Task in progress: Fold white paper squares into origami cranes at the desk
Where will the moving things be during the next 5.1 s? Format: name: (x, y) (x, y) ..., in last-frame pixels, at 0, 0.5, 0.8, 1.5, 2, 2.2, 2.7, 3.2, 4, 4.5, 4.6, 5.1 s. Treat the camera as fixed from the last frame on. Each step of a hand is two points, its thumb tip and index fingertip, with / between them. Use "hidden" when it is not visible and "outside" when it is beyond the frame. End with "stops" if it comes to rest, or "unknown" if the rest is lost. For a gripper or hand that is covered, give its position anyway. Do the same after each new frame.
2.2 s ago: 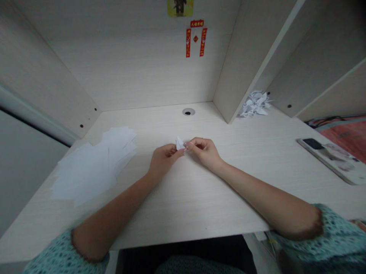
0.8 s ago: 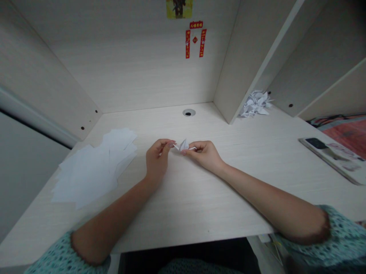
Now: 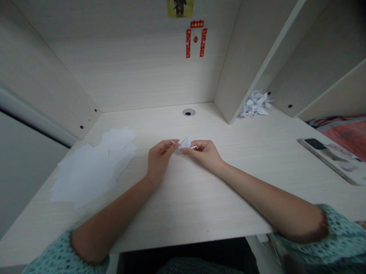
left hand: (178, 144)/(178, 143) (177, 142)/(178, 145) (176, 143)/(179, 145) (183, 149)/(182, 151) (182, 150)/(182, 151) (183, 150)/(182, 154) (181, 147)/(180, 151) (182, 149)/(178, 156) (185, 152)/(185, 147) (178, 147)/(179, 151) (177, 147)/(178, 152) (182, 152)/(180, 156)
right hand: (182, 150)/(183, 152) (183, 149)/(184, 151) (183, 149)/(184, 152) (183, 150)/(182, 151) (183, 150)/(186, 156) (183, 151)/(185, 157) (188, 144)/(184, 152) (190, 142)/(186, 144) (185, 152)/(185, 154) (186, 148)/(189, 153) (186, 147)/(189, 152) (185, 152)/(185, 154)

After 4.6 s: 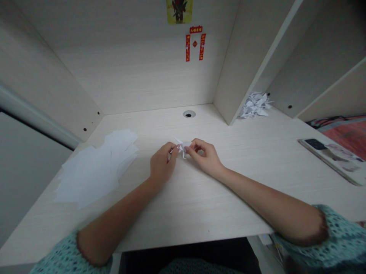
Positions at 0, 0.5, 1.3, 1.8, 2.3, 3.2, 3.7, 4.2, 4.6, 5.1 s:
left hand: (178, 148)/(179, 153) (183, 153)/(181, 157) (181, 147)/(182, 158) (178, 145)/(178, 155) (176, 144)/(177, 153) (182, 148)/(183, 157) (179, 147)/(181, 156) (181, 145)/(186, 154) (186, 151)/(185, 153) (188, 154)/(186, 158)
right hand: (187, 148)/(190, 153) (186, 153)/(186, 155) (187, 146)/(188, 156) (189, 143)/(190, 155) (189, 143)/(190, 154) (188, 147)/(188, 156) (188, 147)/(186, 154) (192, 146)/(185, 138) (193, 145)/(186, 141) (192, 148)/(184, 144)

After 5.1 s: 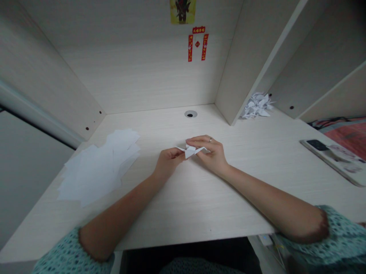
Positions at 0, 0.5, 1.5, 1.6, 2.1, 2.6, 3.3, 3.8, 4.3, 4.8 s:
white origami crane: (190, 151) (191, 152) (190, 152) (190, 152) (191, 152) (182, 143) stops
left hand: (190, 154)/(188, 158) (191, 155)/(191, 155) (189, 156)/(188, 156) (189, 156)/(188, 156) (187, 157)/(188, 156) (180, 147)/(179, 147) (181, 151)/(181, 152) stops
right hand: (193, 148)/(186, 144) (193, 149)/(186, 147) (192, 148)/(188, 149) (193, 147)/(191, 152) (195, 151)/(193, 155) (192, 140)/(188, 153) (189, 144)/(186, 153) (189, 146)/(185, 153) (189, 146)/(185, 152) (186, 151)/(186, 159)

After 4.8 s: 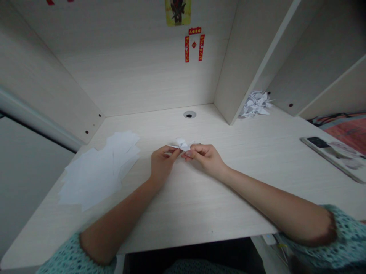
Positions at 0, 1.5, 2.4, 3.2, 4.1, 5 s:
white origami crane: (182, 145) (187, 151) (187, 146) (190, 149) (273, 148) (262, 152)
left hand: (180, 150)/(181, 151) (183, 148)/(181, 160) (182, 145)/(181, 157) (166, 141)/(176, 160) (177, 143)/(181, 157) (187, 149)/(190, 158)
right hand: (185, 153)/(186, 161) (190, 147)/(194, 158) (192, 146)/(188, 135) (191, 145)/(186, 144) (269, 137)/(265, 134) (248, 135)/(238, 124)

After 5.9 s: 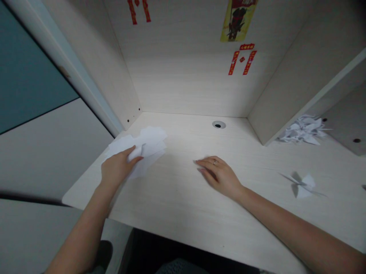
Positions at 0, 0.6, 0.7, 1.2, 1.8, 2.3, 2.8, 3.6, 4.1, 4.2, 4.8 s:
white paper square: (134, 156) (201, 154) (200, 153) (200, 147) (202, 146) (200, 150) (204, 151) (203, 155) (203, 155) (203, 155) (205, 158)
left hand: (143, 157)/(134, 148) (201, 143)/(202, 139) (197, 141)/(197, 137) (189, 140)/(195, 139) (194, 145)/(194, 140) (188, 139)/(189, 134) (201, 150)/(197, 139) (199, 151)/(197, 144) (198, 151)/(197, 144) (198, 151)/(197, 144) (202, 155)/(203, 148)
right hand: (203, 171)/(194, 162) (208, 167)/(219, 140) (208, 167)/(218, 141) (215, 160)/(211, 147) (208, 164)/(209, 147) (216, 157)/(211, 162) (215, 156)/(212, 148) (212, 159)/(210, 151) (211, 159)/(209, 152) stops

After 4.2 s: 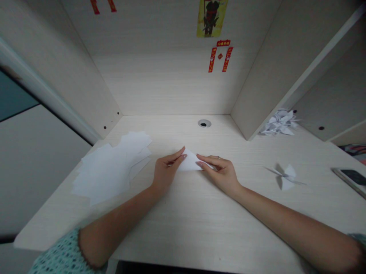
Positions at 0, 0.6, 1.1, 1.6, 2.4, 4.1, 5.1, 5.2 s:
white paper square: (190, 161) (193, 164) (191, 169) (190, 169) (194, 162) stops
left hand: (185, 157)/(183, 149) (190, 162)/(190, 153) (192, 163)/(195, 160) (191, 160)/(192, 166) (188, 157)/(185, 166) unknown
right hand: (200, 165)/(196, 157) (198, 164)/(194, 156) (200, 165)/(193, 158) (198, 163)/(198, 150) (191, 165)/(194, 172) (197, 162)/(200, 170) (202, 159)/(202, 151) (200, 162)/(201, 161)

